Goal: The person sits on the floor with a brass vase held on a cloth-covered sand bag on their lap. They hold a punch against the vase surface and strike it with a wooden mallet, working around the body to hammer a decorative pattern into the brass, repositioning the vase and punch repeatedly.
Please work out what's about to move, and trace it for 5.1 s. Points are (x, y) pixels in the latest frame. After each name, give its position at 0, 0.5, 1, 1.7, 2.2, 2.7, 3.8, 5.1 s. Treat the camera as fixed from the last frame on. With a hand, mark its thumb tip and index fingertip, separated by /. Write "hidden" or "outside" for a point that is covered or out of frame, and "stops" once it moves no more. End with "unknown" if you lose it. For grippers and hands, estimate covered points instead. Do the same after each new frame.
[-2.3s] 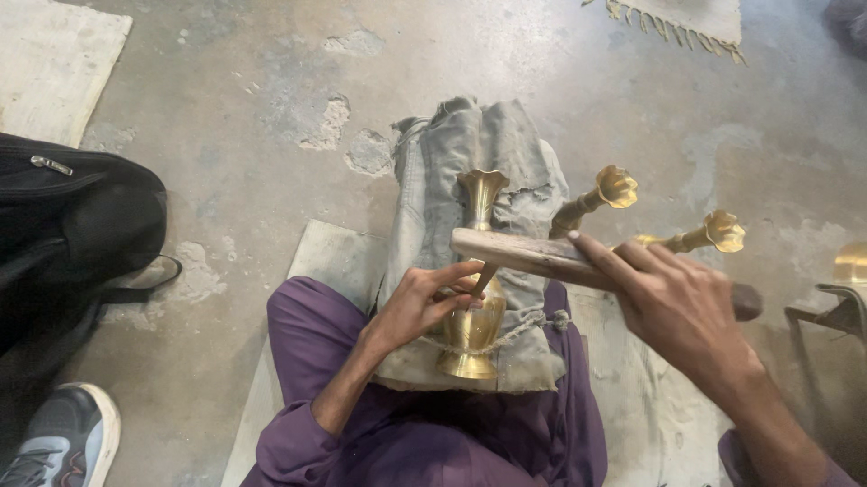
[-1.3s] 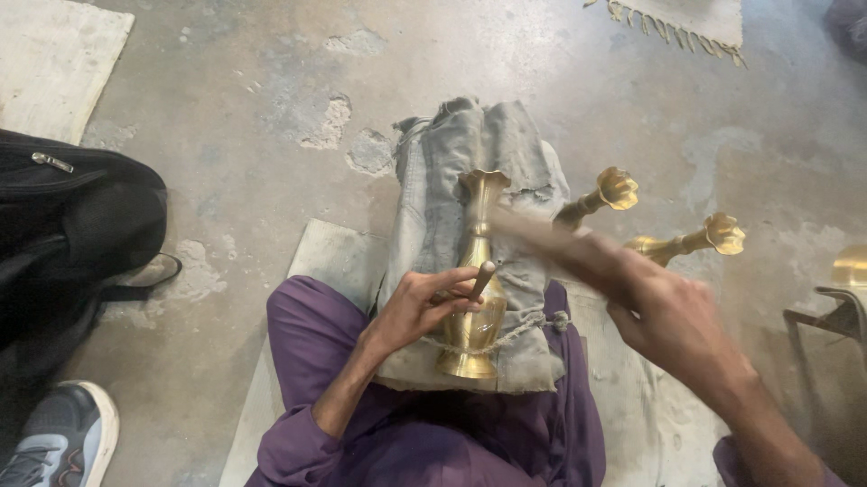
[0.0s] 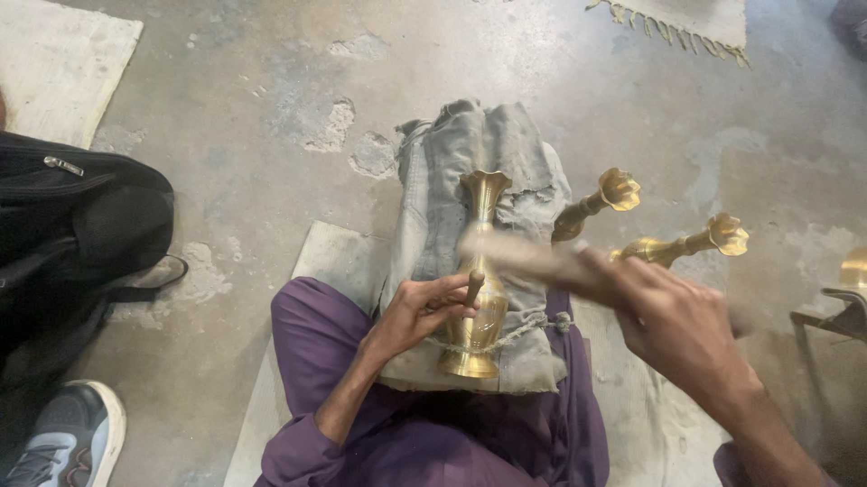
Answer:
long wooden mallet: (596, 277) (616, 266) (613, 340) (597, 293) (573, 254) (591, 258) (568, 182) (608, 224)
small metal punch: (473, 292) (431, 290) (436, 272) (441, 252) (466, 247) (469, 246) (463, 248) (471, 256)
left hand: (465, 312)/(476, 274) (451, 317)/(446, 296) unknown
right hand: (615, 293)/(598, 246) (598, 326)/(606, 281) (530, 354)/(555, 337) (543, 338)/(550, 320) (584, 306)/(595, 254) (598, 280)/(574, 236) (603, 216)/(563, 175) (616, 235)/(576, 185)

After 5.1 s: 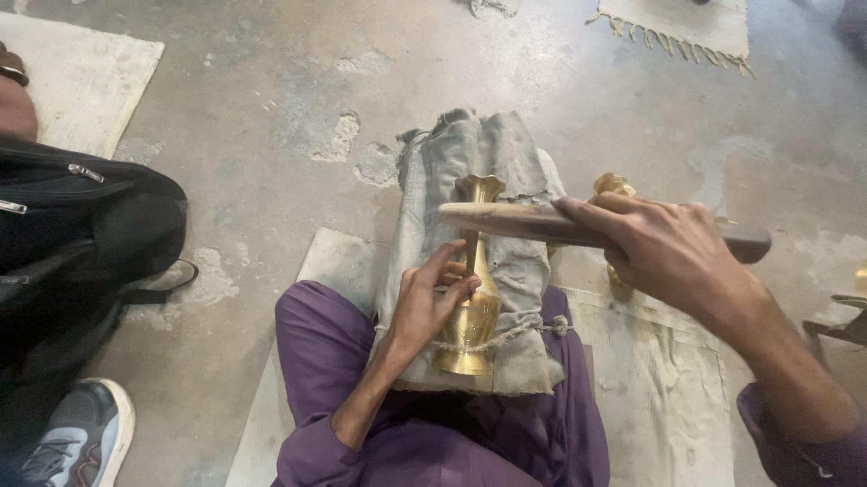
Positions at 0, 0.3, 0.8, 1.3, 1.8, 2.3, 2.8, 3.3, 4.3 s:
long wooden mallet: (603, 227) (606, 229) (611, 243) (596, 229) (580, 239) (582, 250) (580, 249) (561, 225) (575, 253)
small metal punch: (470, 260) (474, 262) (476, 267) (472, 267) (471, 268) (473, 278) (472, 273) (473, 276) (479, 283)
left hand: (477, 280)/(468, 243) (479, 282)/(470, 245) (481, 288)/(474, 250) (479, 289)/(471, 253) (480, 290)/(471, 253) (479, 294)/(472, 256) (479, 295)/(470, 258) (480, 297)/(469, 259) (483, 303)/(476, 268)
right hand: (612, 238)/(571, 190) (614, 244)/(568, 201) (614, 257)/(575, 207) (614, 268)/(593, 197) (600, 251)/(558, 212) (604, 256)/(563, 213) (603, 255)/(569, 215) (597, 256)/(567, 218) (610, 272)/(583, 234)

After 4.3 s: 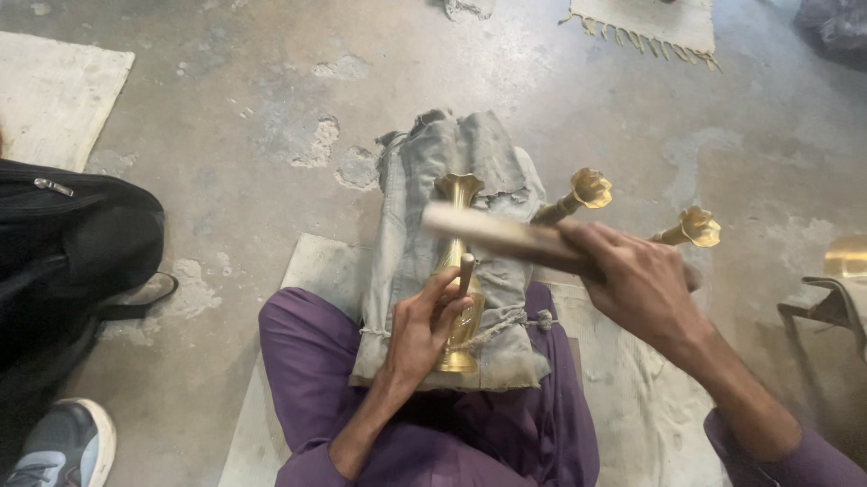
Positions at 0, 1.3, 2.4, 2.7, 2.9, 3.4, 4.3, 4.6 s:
long wooden mallet: (555, 248) (563, 301) (575, 248) (561, 231) (562, 240) (566, 228) (565, 258) (568, 260)
small metal punch: (463, 281) (446, 257) (463, 269) (463, 268) (465, 268) (463, 269) (468, 276) (469, 277)
left hand: (468, 302)/(460, 267) (451, 283)/(438, 230) (460, 290)/(465, 250) (460, 290)/(464, 251) (460, 290)/(465, 252) (461, 294)/(463, 253) (461, 293)/(470, 254) (462, 295)/(471, 256)
right hand: (591, 265)/(562, 229) (579, 322)/(562, 276) (592, 280)/(580, 226) (585, 273)/(573, 218) (585, 268)/(571, 221) (581, 279)/(586, 213) (586, 281)/(574, 236) (583, 279)/(572, 242)

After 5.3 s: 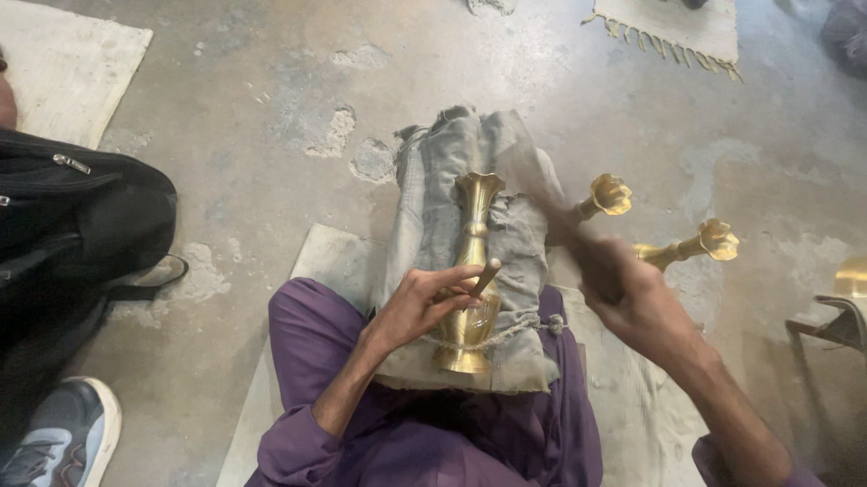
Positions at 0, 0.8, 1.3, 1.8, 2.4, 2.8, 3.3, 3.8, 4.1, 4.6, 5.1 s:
long wooden mallet: (576, 237) (588, 232) (592, 255) (595, 270) (588, 301) (595, 281) (587, 216) (581, 226) (572, 224) (585, 234) (606, 248)
small metal punch: (482, 281) (479, 289) (479, 291) (477, 291) (459, 259) (465, 262) (463, 266) (463, 269) stops
left hand: (473, 302)/(483, 264) (469, 307)/(479, 273) (469, 310)/(480, 276) (468, 312)/(477, 278) (468, 281)/(458, 245) (471, 284)/(465, 245) (472, 286)/(465, 251) (473, 290)/(461, 254) (472, 293)/(462, 258) stops
right hand: (589, 286)/(585, 250) (593, 289)/(590, 249) (599, 289)/(596, 258) (609, 300)/(605, 266) (596, 319)/(579, 276) (596, 295)/(569, 256) (610, 248)/(581, 200) (606, 248)/(566, 206) (606, 253)/(572, 210) (608, 256)/(572, 213) (614, 261)/(577, 220)

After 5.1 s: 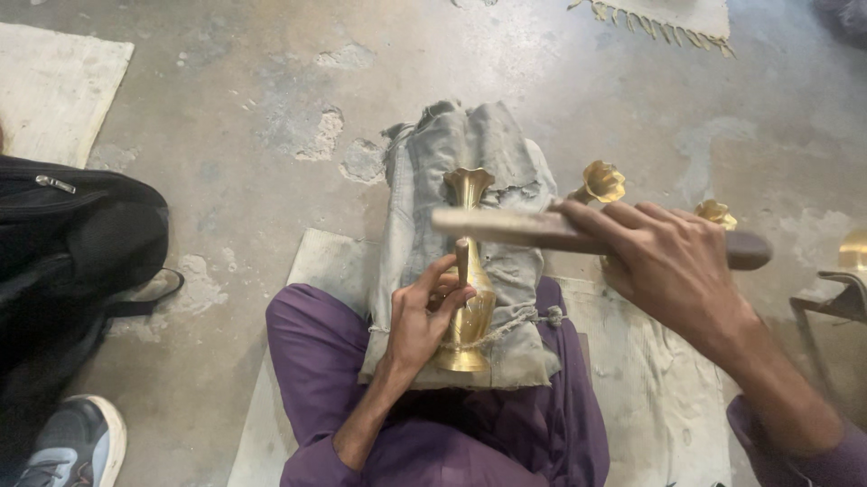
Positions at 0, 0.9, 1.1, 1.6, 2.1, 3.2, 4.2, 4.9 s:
long wooden mallet: (601, 237) (582, 229) (582, 220) (600, 253) (567, 227) (594, 251) (600, 300) (466, 356)
small metal punch: (462, 269) (465, 278) (465, 279) (461, 277) (462, 281) (461, 281) (436, 304) (401, 285)
left hand: (473, 293)/(459, 255) (476, 299)/(463, 259) (476, 300)/(463, 259) (473, 299)/(458, 262) (472, 304)/(459, 267) (472, 306)/(462, 270) (448, 309)/(449, 295) (420, 289)/(393, 273)
right hand: (611, 249)/(571, 209) (602, 256)/(588, 207) (609, 260)/(599, 197) (604, 259)/(567, 215) (603, 254)/(570, 211) (609, 260)/(575, 228) (615, 316)/(599, 282) (482, 370)/(487, 346)

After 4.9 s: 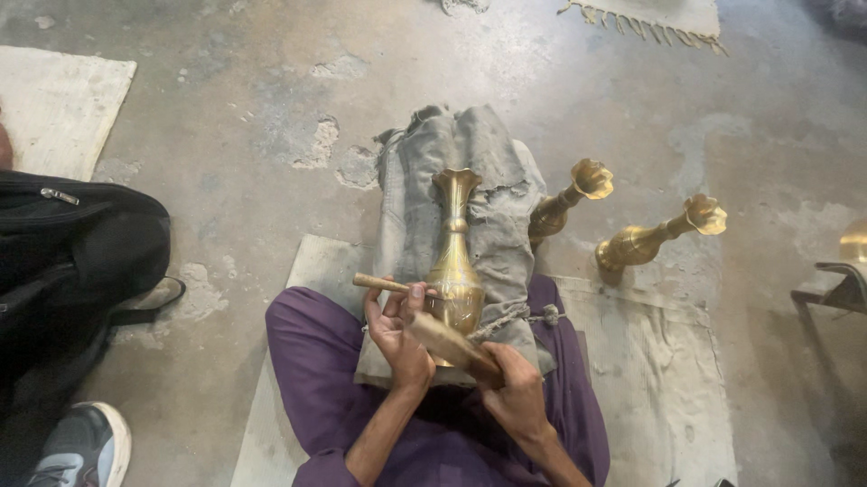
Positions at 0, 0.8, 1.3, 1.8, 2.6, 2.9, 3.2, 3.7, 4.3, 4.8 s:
long wooden mallet: (463, 356) (447, 379) (553, 355) (610, 322) (574, 359) (572, 360) (558, 383) (571, 398) (634, 433) (631, 416)
small metal punch: (397, 287) (384, 299) (399, 266) (498, 268) (512, 317) (511, 321) (505, 325) (505, 331) (505, 329) (505, 318)
left hand: (416, 291)/(389, 276) (406, 302)/(377, 288) (415, 281)/(401, 253) (478, 289)/(504, 253) (484, 320)/(519, 313) (482, 323)/(518, 316) (479, 326)/(514, 319) (474, 327)/(510, 324) (476, 326)/(509, 321) (476, 319)/(510, 312)
right hand: (480, 370)/(484, 345) (482, 393)/(476, 357) (515, 372)/(527, 353) (529, 359)/(542, 353) (528, 397)/(548, 385) (532, 398)/(559, 384) (545, 410)/(580, 403) (557, 429)/(583, 412) (563, 426)/(590, 414) (562, 424)/(591, 409)

